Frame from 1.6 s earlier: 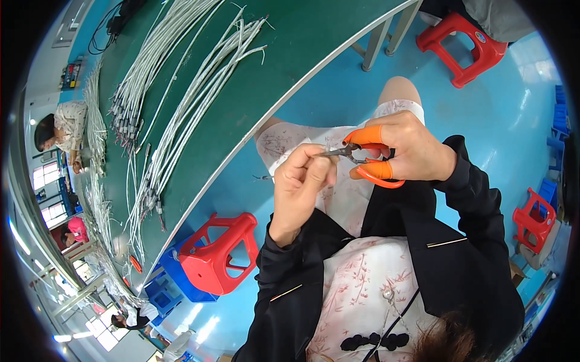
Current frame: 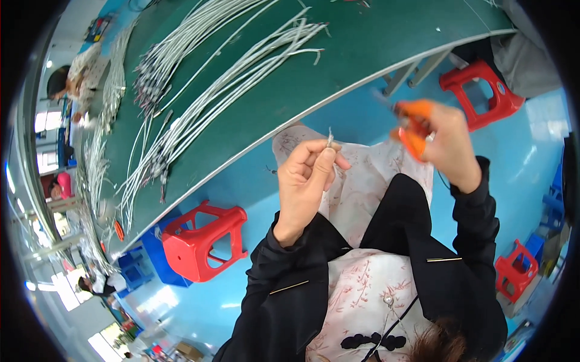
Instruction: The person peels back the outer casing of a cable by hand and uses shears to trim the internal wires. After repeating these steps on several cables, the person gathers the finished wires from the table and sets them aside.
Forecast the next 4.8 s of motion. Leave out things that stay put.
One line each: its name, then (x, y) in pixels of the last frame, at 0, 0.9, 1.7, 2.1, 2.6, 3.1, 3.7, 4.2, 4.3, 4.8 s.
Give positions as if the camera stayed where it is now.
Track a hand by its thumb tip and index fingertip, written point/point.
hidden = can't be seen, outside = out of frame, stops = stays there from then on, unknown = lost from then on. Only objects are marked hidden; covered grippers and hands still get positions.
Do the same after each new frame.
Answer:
orange-handled shears: (408, 122) hidden (376, 17) stops
grey-white cable: (332, 149) (315, 150) (279, 203) (295, 217) (337, 163) (353, 141) (347, 183) (339, 158) (337, 186) (334, 174)
left hand: (329, 151)/(338, 148) (317, 158)/(312, 161) (343, 208)/(338, 204) (331, 249)/(340, 237) (338, 173)/(342, 174) (352, 144)/(357, 134) (334, 148)/(336, 144) (327, 151)/(325, 146) (327, 151)/(325, 145) (321, 148)/(320, 146)

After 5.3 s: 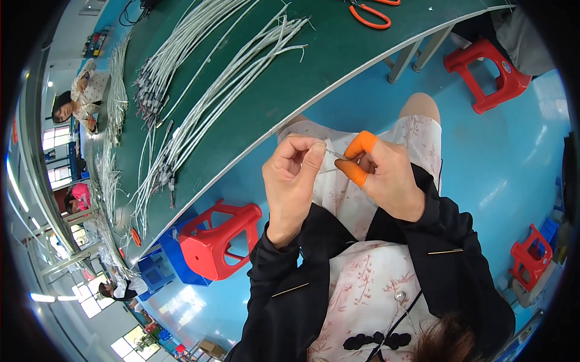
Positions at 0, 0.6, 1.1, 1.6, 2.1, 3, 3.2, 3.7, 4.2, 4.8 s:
grey-white cable: (332, 170) (325, 179) (328, 183) (331, 180) (339, 182) (348, 195) (348, 197) (348, 142) (343, 149) (363, 165)
left hand: (319, 147)/(319, 145) (286, 145)/(285, 141) (323, 162)/(325, 153) (326, 153)/(327, 146) (329, 142)/(329, 137) (326, 143)/(328, 128) (326, 146)/(331, 132) (327, 143)/(328, 137) (324, 149)/(324, 143) (334, 147)/(324, 134)
right hand: (342, 166)/(350, 155) (348, 170)/(353, 162) (347, 176)/(349, 167) (345, 160)/(354, 154) (346, 157)/(346, 152) (365, 145)/(356, 155) (360, 151)/(352, 160) (358, 152)/(361, 143) (358, 157)/(362, 148) (364, 140)/(367, 134)

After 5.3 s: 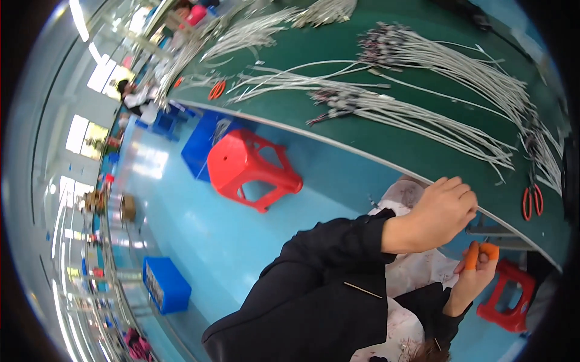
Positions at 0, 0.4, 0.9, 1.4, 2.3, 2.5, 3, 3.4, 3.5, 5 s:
orange-handled shears: (532, 195) (532, 195) (532, 195) (532, 195) (532, 195) (532, 195) (532, 195) (526, 192) (525, 198) (478, 279)
grey-white cable: (444, 255) (454, 247) (468, 244) (470, 238) (452, 256) (442, 250) (463, 215) (465, 224) (465, 225) (476, 235)
left hand: (468, 212)/(469, 207) (469, 228)/(474, 220) (468, 242)/(470, 237) (466, 237)/(466, 235) (466, 239)/(470, 233) (459, 234)/(467, 223) (461, 216)/(464, 213) (463, 223)/(466, 223) (464, 222)/(467, 222) (473, 236)/(481, 233)
right hand: (473, 246)/(477, 250) (467, 240)/(475, 247) (464, 246)/(472, 251) (467, 247)/(467, 246) (473, 246)/(471, 242) (468, 235)/(465, 230) (514, 220)/(520, 219) (522, 205)/(528, 209) (520, 212)/(528, 212) (488, 286)/(451, 281)

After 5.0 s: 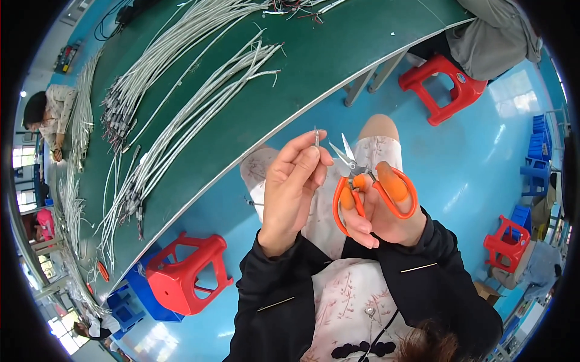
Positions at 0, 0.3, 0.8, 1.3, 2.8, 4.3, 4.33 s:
orange-handled shears: (362, 181) (357, 179) (354, 172) (350, 172) (352, 170) (363, 155) (370, 146)
grey-white cable: (317, 143) (318, 147) (317, 145) (316, 145) (316, 150) (305, 197) (304, 199)
left hand: (313, 151)/(321, 132) (312, 153)/(323, 135) (312, 152)/(324, 135) (310, 154)/(320, 135) (311, 163)/(316, 144) (294, 164)/(304, 156) (294, 165)/(305, 158)
right hand: (388, 164)/(345, 207) (379, 155)/(337, 201) (375, 148)/(339, 201) (372, 150)/(337, 200) (364, 157)/(330, 185) (375, 137)/(354, 179) (378, 135)/(357, 176)

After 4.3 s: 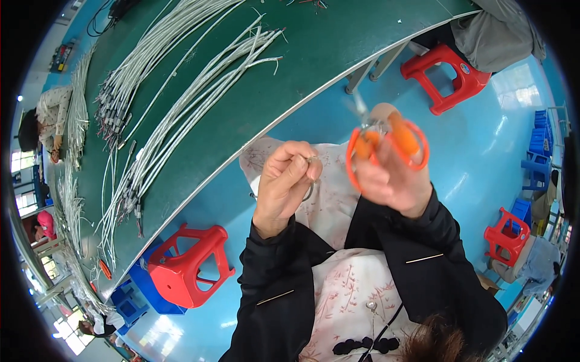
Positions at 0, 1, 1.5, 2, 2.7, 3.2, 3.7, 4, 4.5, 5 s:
orange-handled shears: (379, 138) (333, 18) (342, 15) stops
grey-white cable: (309, 193) (316, 130) (315, 106) (320, 170) (336, 176) (336, 170) (332, 179) (332, 185) (331, 179) (328, 186)
left hand: (298, 157)/(310, 150) (316, 141)/(320, 136) (312, 118)/(322, 109) (300, 124)/(308, 120) (319, 131)/(326, 134) (331, 143)/(319, 129) (324, 143)/(321, 136) (321, 141)/(315, 125) (329, 147)/(328, 134) (326, 145)/(328, 141)
right hand: (387, 126)/(365, 170) (338, 17)/(341, 12) (328, 129)/(318, 122) (338, 142)/(337, 131) (349, 136)/(342, 135) (345, 143)/(345, 134) (342, 146)/(344, 136) (348, 144)/(339, 141) (346, 150)/(339, 140) (350, 142)/(339, 138)

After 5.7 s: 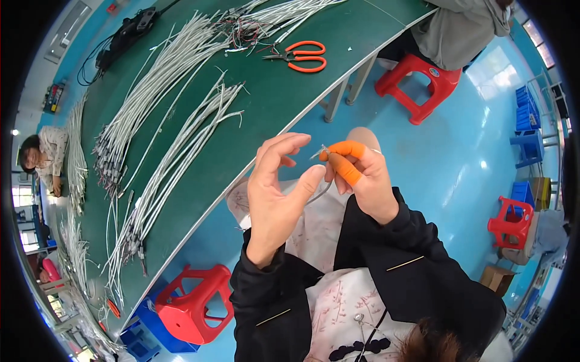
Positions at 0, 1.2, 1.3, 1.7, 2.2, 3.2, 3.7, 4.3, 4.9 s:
grey-white cable: (321, 193) (310, 199) (309, 205) (319, 162) (310, 204) (299, 213) (298, 187) (301, 235) (309, 241)
left hand: (317, 168)/(305, 140) (287, 186)/(287, 180) (269, 184)/(263, 175) (309, 176)/(297, 151) (306, 180)/(302, 172) (282, 186)/(280, 168) (287, 185)/(284, 182) (268, 181)/(270, 178) (279, 186)/(276, 190)
right hand: (336, 156)/(323, 157) (321, 144)/(308, 145) (319, 149)/(305, 151) (330, 161)/(316, 157) (321, 179)/(319, 171) (311, 181)/(307, 175) (305, 187)/(302, 183) (286, 190)/(280, 182) (292, 191)/(289, 182)

